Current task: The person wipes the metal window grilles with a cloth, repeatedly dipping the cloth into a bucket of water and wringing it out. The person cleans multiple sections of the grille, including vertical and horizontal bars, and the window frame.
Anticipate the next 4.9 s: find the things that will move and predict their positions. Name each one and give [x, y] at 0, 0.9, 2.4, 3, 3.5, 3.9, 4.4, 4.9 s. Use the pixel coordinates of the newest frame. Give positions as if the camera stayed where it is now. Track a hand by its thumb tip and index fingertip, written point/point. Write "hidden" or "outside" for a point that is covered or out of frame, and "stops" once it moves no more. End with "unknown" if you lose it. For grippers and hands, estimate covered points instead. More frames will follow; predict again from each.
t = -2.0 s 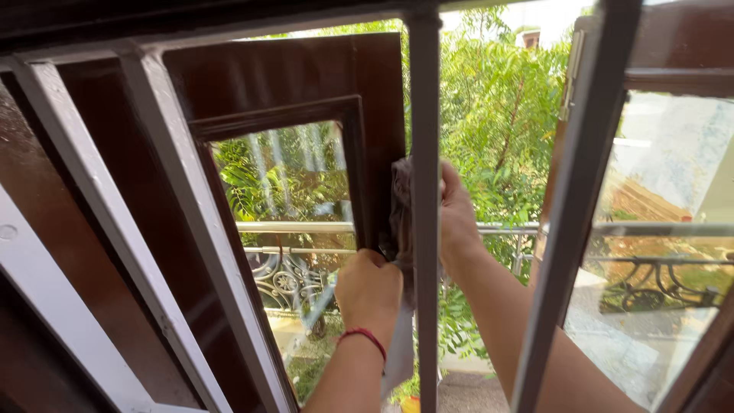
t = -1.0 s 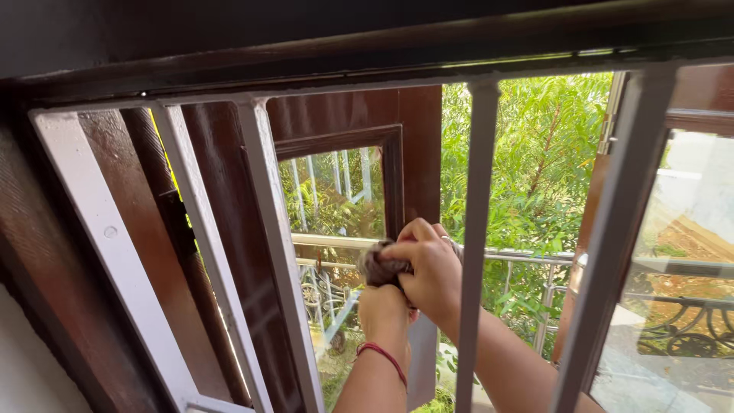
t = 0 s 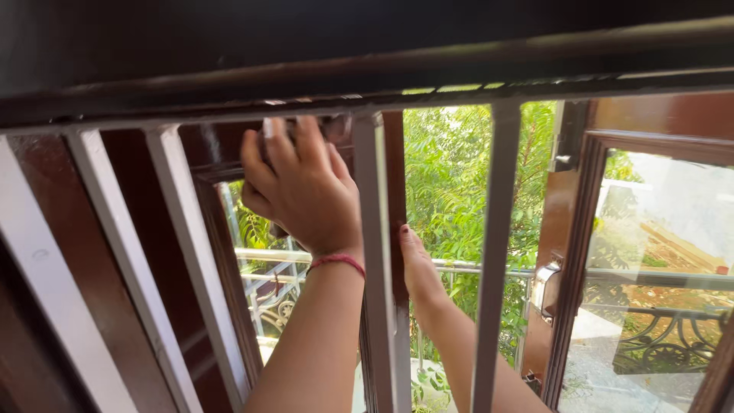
brown cloth: [300, 133] [327, 187] [407, 96] [346, 137] [384, 133] [395, 181] [333, 85] [288, 110]
brown wooden window shutter with glass pane: [292, 293] [315, 317] [325, 286] [333, 298] [325, 288] [323, 282] [308, 270] [308, 283]
left hand: [323, 145]/[308, 122] [429, 141]/[427, 141] [399, 39]/[368, 39] [432, 85]/[420, 79] [438, 72]/[446, 57] [467, 198]/[457, 204] [398, 15]/[389, 28] [389, 11]/[368, 35]
right hand: [407, 226]/[389, 224] [421, 238]/[417, 232] [441, 176]/[435, 163] [430, 189]/[435, 180] [424, 190]/[430, 184] [426, 193]/[416, 190] [415, 203]/[400, 206] [413, 201]/[382, 205]

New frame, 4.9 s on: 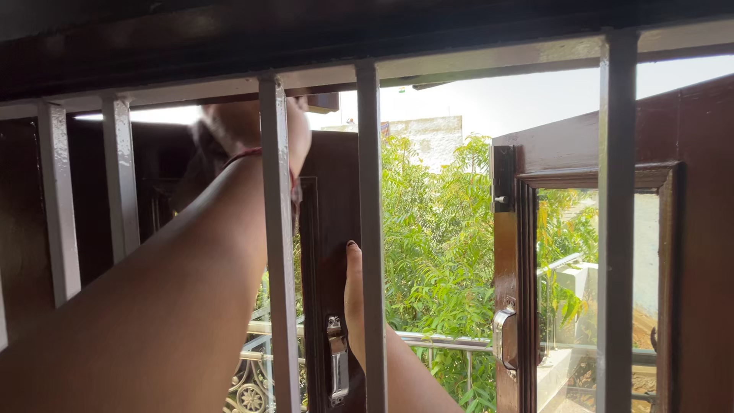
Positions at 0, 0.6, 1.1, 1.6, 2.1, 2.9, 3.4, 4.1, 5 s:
brown cloth: [218, 155] [191, 170] [287, 180] [292, 248] [265, 208] [221, 218] [268, 273] [212, 273] [255, 266]
brown wooden window shutter with glass pane: [241, 321] [242, 325] [243, 330] [235, 299] [208, 303] [208, 313] [210, 316] [217, 313] [173, 285]
left hand: [307, 80]/[293, 98] [267, 105]/[241, 125] [346, 130]/[360, 118] [359, 258]/[355, 260] [274, 220]/[277, 200] [228, 225]/[227, 207] [283, 266]/[284, 267] [191, 271]/[194, 258] [262, 261]/[252, 252]
right hand: [350, 244]/[324, 247] [352, 243]/[329, 250] [353, 237]/[331, 235] [390, 232]/[367, 240] [351, 244]/[332, 243] [344, 243]/[325, 251] [344, 241]/[325, 254] [335, 256]/[322, 262] [320, 237]/[326, 234]

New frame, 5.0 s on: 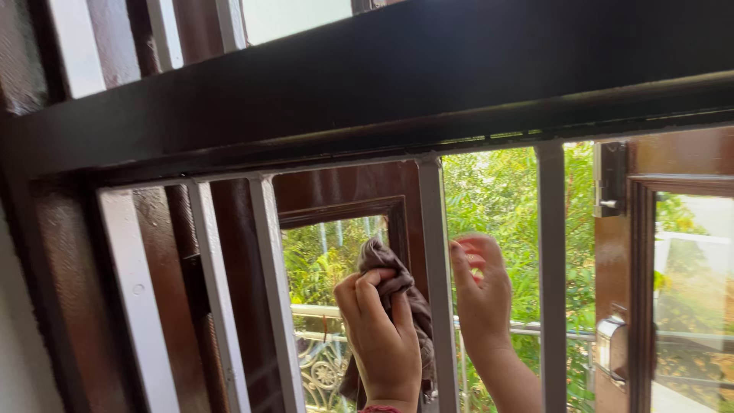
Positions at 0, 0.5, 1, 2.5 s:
brown cloth: [392, 293] [499, 330] [460, 347] [486, 368]
brown wooden window shutter with glass pane: [335, 338] [335, 338] [350, 358] [385, 385]
left hand: [400, 287]/[387, 275] [414, 301]/[426, 316] [426, 366]/[422, 357] [441, 375]/[443, 385]
right hand: [457, 252]/[459, 248] [491, 263]/[494, 255] [490, 266]/[499, 265] [468, 317]/[478, 316]

